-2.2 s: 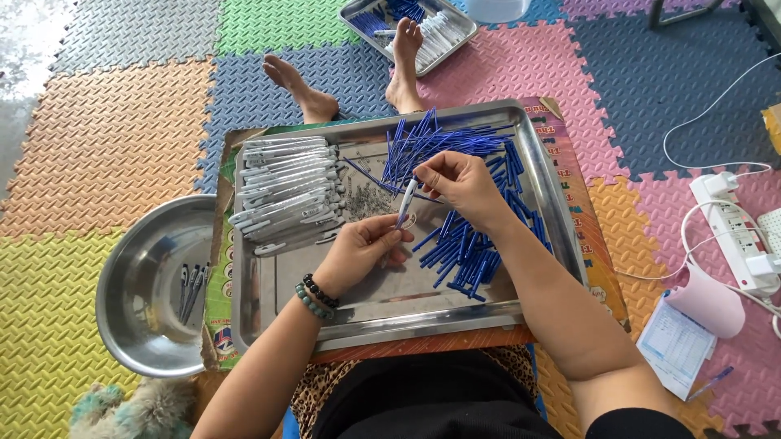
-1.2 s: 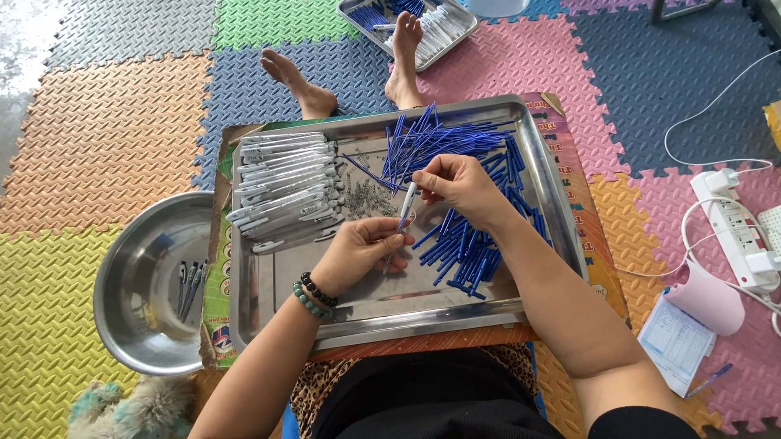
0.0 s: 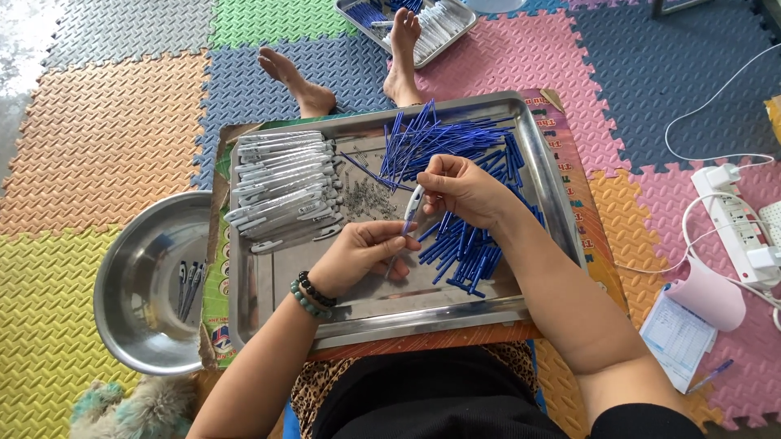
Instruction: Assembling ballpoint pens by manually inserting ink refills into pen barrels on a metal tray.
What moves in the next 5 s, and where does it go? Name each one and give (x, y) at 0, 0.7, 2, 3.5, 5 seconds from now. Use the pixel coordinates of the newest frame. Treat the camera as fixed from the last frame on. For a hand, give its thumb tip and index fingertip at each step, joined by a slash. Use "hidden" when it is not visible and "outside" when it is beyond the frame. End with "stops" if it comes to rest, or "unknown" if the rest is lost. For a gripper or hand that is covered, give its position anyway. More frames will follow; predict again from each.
white and clear pen: (406, 226) (402, 210) (174, 210) hidden hidden
white and clear pen barrel: hidden hidden hidden (333, 210) (367, 218)
left hand: (408, 241)/(417, 229) (402, 230)/(407, 218) (185, 241)/(173, 221) (353, 213)/(355, 194) (372, 203)/(372, 183)
right hand: (418, 176)/(423, 183) (422, 164)/(417, 171) (410, 190)/(410, 187) (402, 187)/(398, 176) (411, 191)/(411, 186)

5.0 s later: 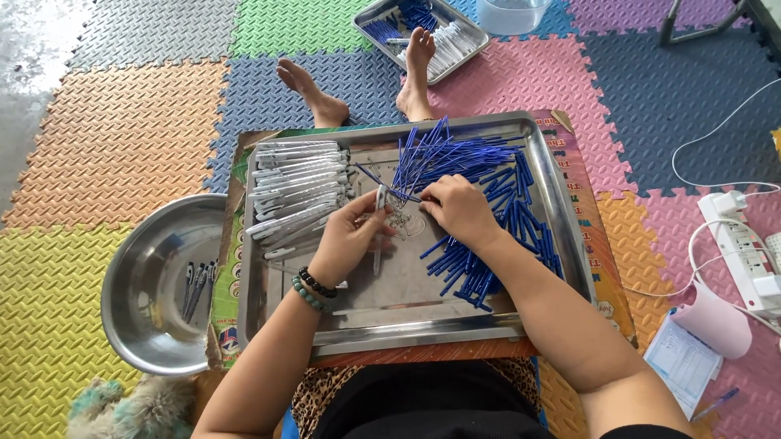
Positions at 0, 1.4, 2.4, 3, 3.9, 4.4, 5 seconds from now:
white and clear pen barrel: (378, 227) (400, 242) (394, 242) (404, 251) stops
left hand: (385, 212)/(385, 192) (408, 233)/(412, 208) (390, 218)/(397, 190) (409, 232)/(413, 208) (411, 232)/(417, 208) (409, 230)/(417, 217) (409, 230)/(418, 217)
right hand: (421, 202)/(422, 197) (413, 206)/(404, 193) (426, 194)/(431, 187) (420, 196)/(423, 188) (419, 191)/(432, 176) (425, 188)/(422, 177) (420, 194)/(422, 184)

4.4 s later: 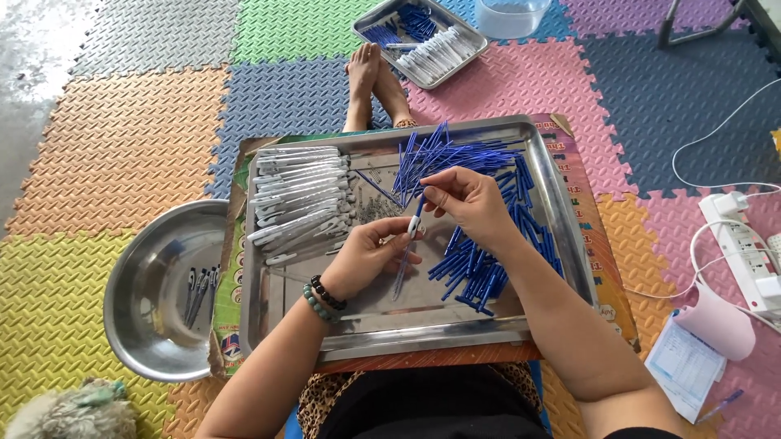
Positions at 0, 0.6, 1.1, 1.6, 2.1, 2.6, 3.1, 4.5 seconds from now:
white and clear pen barrel: (405, 256) (406, 255) (408, 237) (407, 237) (408, 236) (406, 230) (407, 231) hidden
left hand: (410, 234)/(418, 222) (410, 235)/(419, 221) (409, 247)/(416, 221) (410, 245)/(415, 220) (410, 245)/(416, 222) (406, 241)/(410, 220) (407, 244)/(409, 225) (314, 293)/(321, 281)
right hand: (425, 192)/(423, 182) (420, 199)/(422, 188) (434, 179)/(433, 172) (436, 179)/(433, 169) (434, 183)/(428, 177) (429, 188)/(421, 192) (429, 191)/(425, 201) (404, 238)/(409, 233)

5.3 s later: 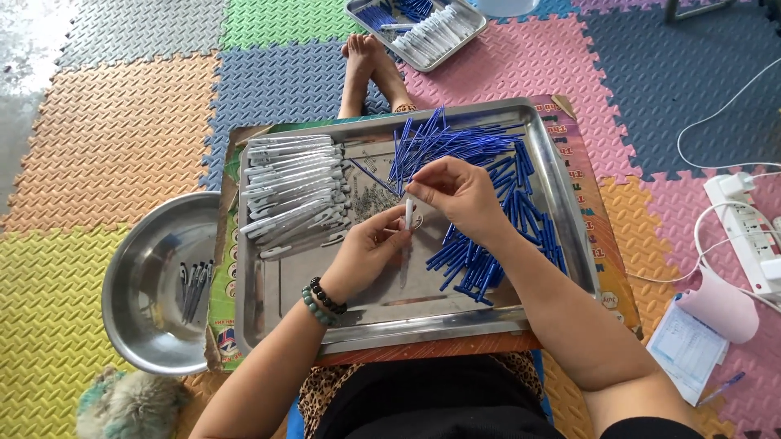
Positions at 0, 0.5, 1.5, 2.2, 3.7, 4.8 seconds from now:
white and clear pen barrel: (408, 229) (403, 227) (382, 235) (395, 246) (393, 247) (400, 255)
thin blue ink refill: hidden hidden (410, 164) (400, 204) hidden hidden
blue plastic pen plunger tube: hidden hidden hidden hidden (430, 210) (416, 192)
left hand: (409, 233)/(410, 208) (406, 236)/(407, 209) (382, 225)/(377, 185) (398, 236)/(401, 198) (392, 233)/(391, 193) (405, 244)/(408, 207)
right hand: (409, 189)/(413, 176) (398, 195)/(403, 194) (414, 162)/(416, 111) (403, 195)/(399, 187) (430, 203)/(435, 204) (413, 195)/(414, 170)

